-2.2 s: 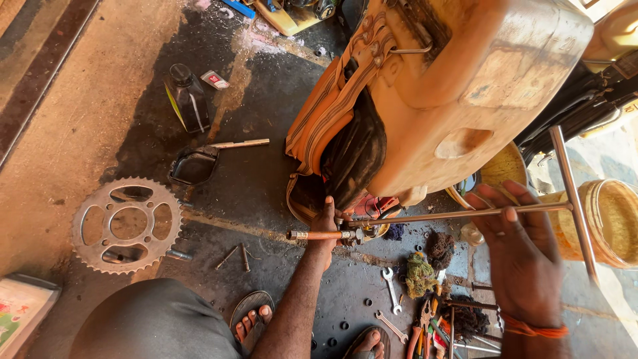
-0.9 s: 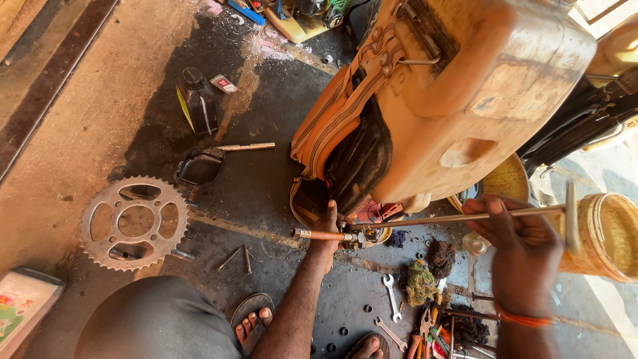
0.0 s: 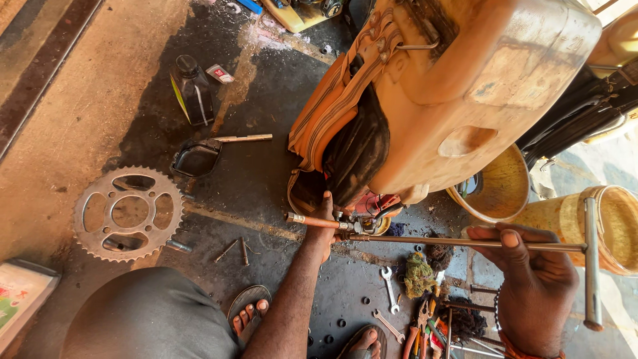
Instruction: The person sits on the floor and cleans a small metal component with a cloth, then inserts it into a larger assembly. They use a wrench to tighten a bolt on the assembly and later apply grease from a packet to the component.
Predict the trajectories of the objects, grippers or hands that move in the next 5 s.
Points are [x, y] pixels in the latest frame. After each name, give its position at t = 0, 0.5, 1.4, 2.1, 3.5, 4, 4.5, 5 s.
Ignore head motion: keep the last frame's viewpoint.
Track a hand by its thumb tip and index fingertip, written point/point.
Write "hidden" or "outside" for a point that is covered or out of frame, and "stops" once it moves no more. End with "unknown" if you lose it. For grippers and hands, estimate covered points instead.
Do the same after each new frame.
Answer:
T-handle socket wrench: [488, 243] [476, 234] [471, 229] [469, 245] [474, 236] [473, 258] [460, 273] [449, 290]
metal pump assembly with orange pipe: [332, 224] [331, 223] [331, 221] [332, 224] [334, 214] [335, 212] [337, 211] [345, 207]
left hand: [329, 180]/[353, 209] [328, 181]/[354, 208] [326, 180]/[352, 207] [322, 181]/[351, 197] [356, 173]/[363, 198] [344, 175]/[350, 190] [335, 171]/[347, 183] [344, 173]/[341, 179]
right hand: [511, 234]/[503, 230] [495, 220]/[497, 221] [513, 216]/[501, 192] [555, 226]/[572, 174] [509, 214]/[513, 191] [512, 267]/[521, 248] [518, 282]/[522, 278] [492, 308]/[507, 330]

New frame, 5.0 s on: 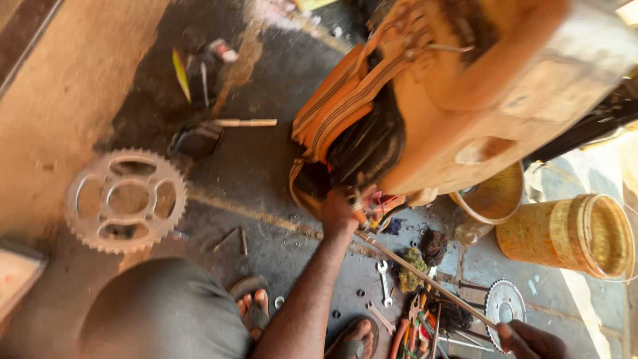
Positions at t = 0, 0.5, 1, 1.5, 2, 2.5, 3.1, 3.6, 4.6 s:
T-handle socket wrench: [449, 294] [468, 289] [467, 275] [479, 277] [479, 263] [489, 269] [508, 253] [478, 250] [498, 264]
metal pump assembly with orange pipe: [359, 212] [351, 218] [350, 216] [350, 221] [350, 216] [325, 215] [331, 201] [348, 203] [351, 225]
left hand: [361, 178]/[356, 183] [361, 178]/[369, 200] [366, 184]/[369, 199] [368, 183]/[368, 198] [369, 178]/[372, 177] [353, 183]/[345, 198] [351, 179]/[350, 188] [367, 182]/[360, 196] [372, 196]/[370, 213]
right hand: [490, 315]/[501, 336] [521, 330]/[537, 323] [533, 326]/[531, 302] [532, 279]/[535, 260] [575, 272]/[575, 255] [535, 301]/[562, 290] [606, 250]/[584, 266] [578, 252]/[567, 245] [626, 273]/[575, 276]

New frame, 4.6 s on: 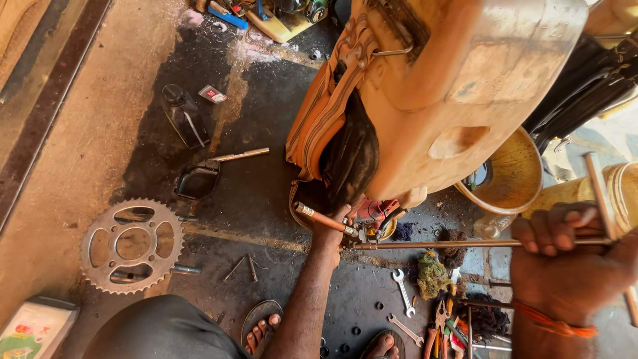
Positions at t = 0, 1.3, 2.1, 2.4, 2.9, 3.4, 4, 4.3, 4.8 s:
T-handle socket wrench: [493, 243] [484, 242] hidden hidden hidden hidden hidden hidden outside
metal pump assembly with orange pipe: [339, 226] [346, 215] [364, 257] [379, 255] [370, 241] [363, 232] [371, 293] [370, 300] [388, 307]
orange backpack sprayer: [424, 105] [424, 105] [424, 105] [424, 105] [424, 105] [446, 103] [450, 151] [433, 151] [433, 151]
left hand: [355, 194]/[356, 211] [358, 184]/[364, 201] [367, 219]/[374, 237] [390, 221]/[390, 231] [381, 207]/[381, 216] [378, 201]/[372, 208] [364, 257]/[377, 277] [339, 272]/[375, 279] [360, 285]/[378, 279]
right hand: outside/[577, 242] [637, 217]/[609, 210] outside [534, 356]/[519, 358] [537, 288]/[518, 276] [391, 193]/[393, 188] [404, 247]/[402, 239] [422, 285]/[417, 287] [391, 338]/[405, 309]

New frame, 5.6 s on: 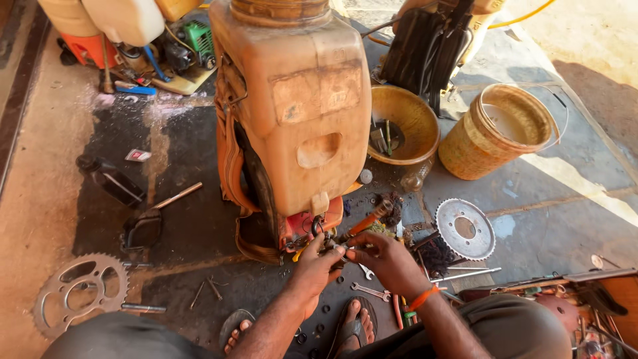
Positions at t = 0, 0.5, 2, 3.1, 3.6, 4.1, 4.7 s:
metal pump assembly with orange pipe: [351, 232] [353, 230] [358, 213] hidden [362, 213] [366, 207] [359, 200]
left hand: [341, 248]/[340, 247] [329, 234]/[338, 248] [348, 229]/[360, 230] unknown
right hand: [349, 255]/[351, 248] [348, 263]/[347, 241] [362, 244]/[355, 226] [423, 286]/[430, 274] unknown

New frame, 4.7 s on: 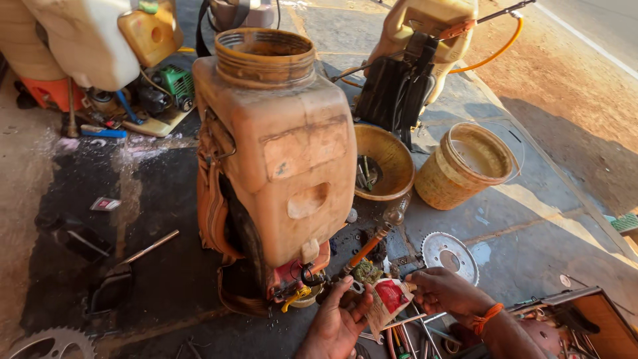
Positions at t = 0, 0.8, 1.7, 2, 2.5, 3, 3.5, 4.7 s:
metal pump assembly with orange pipe: [353, 263] [363, 276] [364, 279] [363, 278] [362, 282] [361, 282] [363, 280] [364, 289]
red and white grease packet: [387, 302] [381, 321] [385, 325] [382, 329] [384, 327] [385, 330] [386, 326] [371, 338]
left hand: [348, 282]/[351, 286] [357, 293]/[357, 294] [357, 294]/[357, 297] [357, 294]/[357, 297] [357, 300]/[356, 303] [357, 298]/[358, 302] [356, 298]/[357, 301] [356, 300]/[364, 310]
right hand: [411, 277]/[408, 288] [406, 316]/[407, 311] [412, 313]/[419, 329] [417, 307]/[414, 308] [411, 333]/[413, 321] [414, 317]/[416, 339] [424, 341]/[422, 332] [383, 329]/[377, 323]

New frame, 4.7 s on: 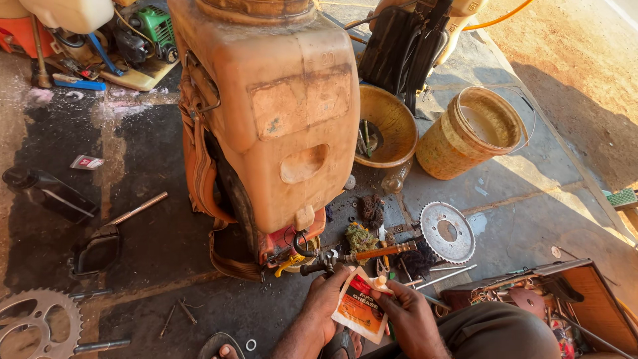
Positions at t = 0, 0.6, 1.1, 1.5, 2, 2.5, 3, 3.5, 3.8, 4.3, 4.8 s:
metal pump assembly with orange pipe: [357, 256] [350, 246] [350, 241] [355, 247] [356, 249] stops
red and white grease packet: [362, 305] [393, 290] [383, 285] [369, 289] [377, 290] [376, 291] [373, 291] [377, 288] [378, 289] [375, 293] [374, 294]
left hand: [348, 268]/[356, 277] [341, 264]/[347, 267] [341, 262]/[351, 263] [348, 265]/[352, 264] stops
right hand: [375, 296]/[368, 290] [409, 285]/[404, 281] [398, 282]/[405, 289] [372, 296]/[369, 295] [389, 287]/[383, 278] [383, 280]/[376, 276] [377, 275]/[372, 272] [395, 272]/[380, 269] [400, 268]/[385, 270] [397, 276]/[384, 279] [393, 276]/[380, 279]

